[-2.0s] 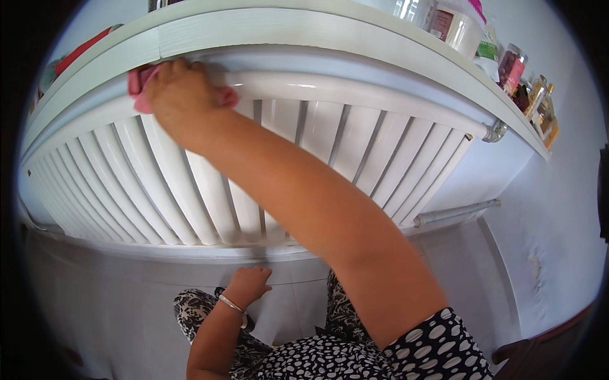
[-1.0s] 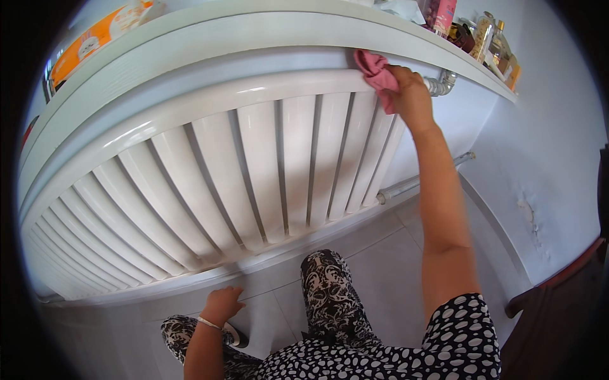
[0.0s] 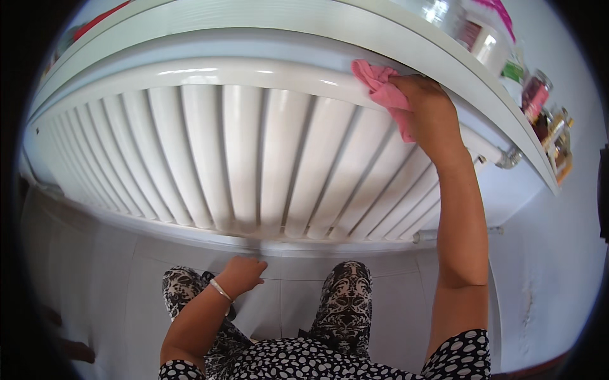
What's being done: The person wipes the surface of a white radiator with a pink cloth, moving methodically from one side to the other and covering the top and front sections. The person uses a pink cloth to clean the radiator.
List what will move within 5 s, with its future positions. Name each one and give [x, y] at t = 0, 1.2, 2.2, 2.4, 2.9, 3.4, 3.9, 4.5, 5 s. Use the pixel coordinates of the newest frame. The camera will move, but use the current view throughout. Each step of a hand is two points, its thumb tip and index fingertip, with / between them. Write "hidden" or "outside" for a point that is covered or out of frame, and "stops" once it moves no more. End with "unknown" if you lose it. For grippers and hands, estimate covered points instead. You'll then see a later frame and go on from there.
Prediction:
pink cloth: [384, 91] [252, 72] [465, 132] [409, 106] [197, 76] [192, 76] [424, 113] [435, 116] [263, 76]
left hand: [260, 283]/[260, 270] [263, 282]/[259, 270] [261, 287]/[261, 274] [269, 287]/[268, 274] [276, 291]/[273, 280] [269, 285]/[265, 273] [266, 286]/[262, 275] [271, 286]/[267, 275] [273, 287]/[269, 276]
right hand: [406, 104]/[394, 81] [284, 84]/[274, 69] [468, 141]/[471, 123] [420, 118]/[417, 95] [221, 77]/[208, 66] [221, 81]/[210, 70] [432, 121]/[433, 104] [441, 125]/[445, 105] [286, 82]/[267, 62]

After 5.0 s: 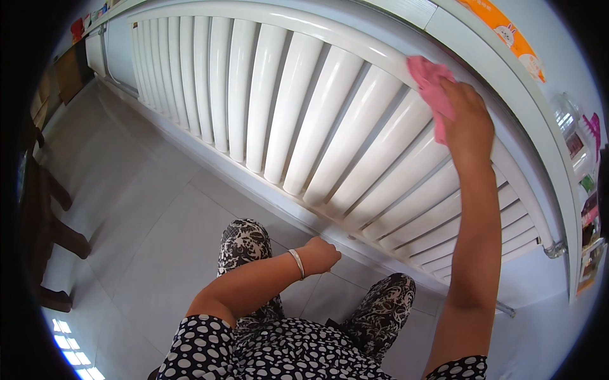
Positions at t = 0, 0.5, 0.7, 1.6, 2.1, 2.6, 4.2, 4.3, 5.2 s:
pink cloth: [433, 90] [334, 56] [326, 132] [355, 250] [344, 249] [333, 256] [291, 243] [289, 247] [291, 240]
left hand: [327, 270]/[327, 258] [324, 266]/[325, 254] [322, 265]/[324, 253] [313, 269]/[313, 258] [265, 322]/[263, 318] [278, 314]/[275, 314] [270, 318]/[267, 315] [270, 317]/[268, 315] [259, 270]/[257, 269]
right hand: [449, 107]/[443, 82] [355, 76]/[351, 66] [342, 143]/[337, 133] [364, 249]/[360, 242] [353, 249]/[350, 245] [344, 260]/[337, 251] [301, 254]/[291, 237] [301, 257]/[289, 241] [304, 249]/[293, 236]

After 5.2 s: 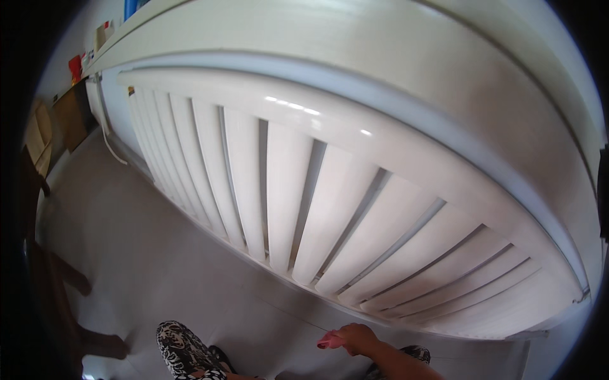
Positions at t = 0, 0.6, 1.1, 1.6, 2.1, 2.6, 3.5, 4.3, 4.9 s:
pink cloth: [331, 340] [337, 340] [320, 334] [325, 345] [334, 328] [343, 325] [290, 159] [296, 268] [333, 162]
left hand: [297, 364]/[294, 361] [288, 366]/[286, 362] [287, 360]/[285, 356] [282, 372]/[281, 368] [290, 356]/[299, 342] [277, 366]/[283, 356] [290, 370]/[292, 368] [294, 364]/[294, 363] [294, 363]/[295, 357]
right hand: [346, 347]/[333, 336] [350, 350]/[342, 333] [339, 340]/[332, 332] [340, 351]/[333, 339] [345, 336]/[347, 324] [349, 334]/[352, 320] [306, 175]/[288, 161] [288, 284]/[286, 277] [369, 180]/[334, 156]

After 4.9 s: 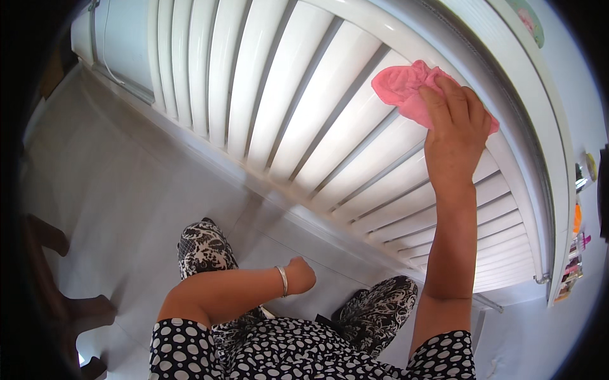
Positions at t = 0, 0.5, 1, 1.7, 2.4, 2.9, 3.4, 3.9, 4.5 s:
pink cloth: [419, 93] [347, 170] [320, 202] [446, 134] [361, 204] [353, 213] [445, 140] [364, 201] [367, 202]
right hand: [436, 111]/[427, 90] [347, 184]/[345, 174] [313, 215]/[310, 207] [455, 149]/[453, 134] [349, 216]/[348, 206] [340, 225]/[338, 215] [445, 159]/[445, 144] [351, 214]/[352, 206] [360, 208]/[358, 201]

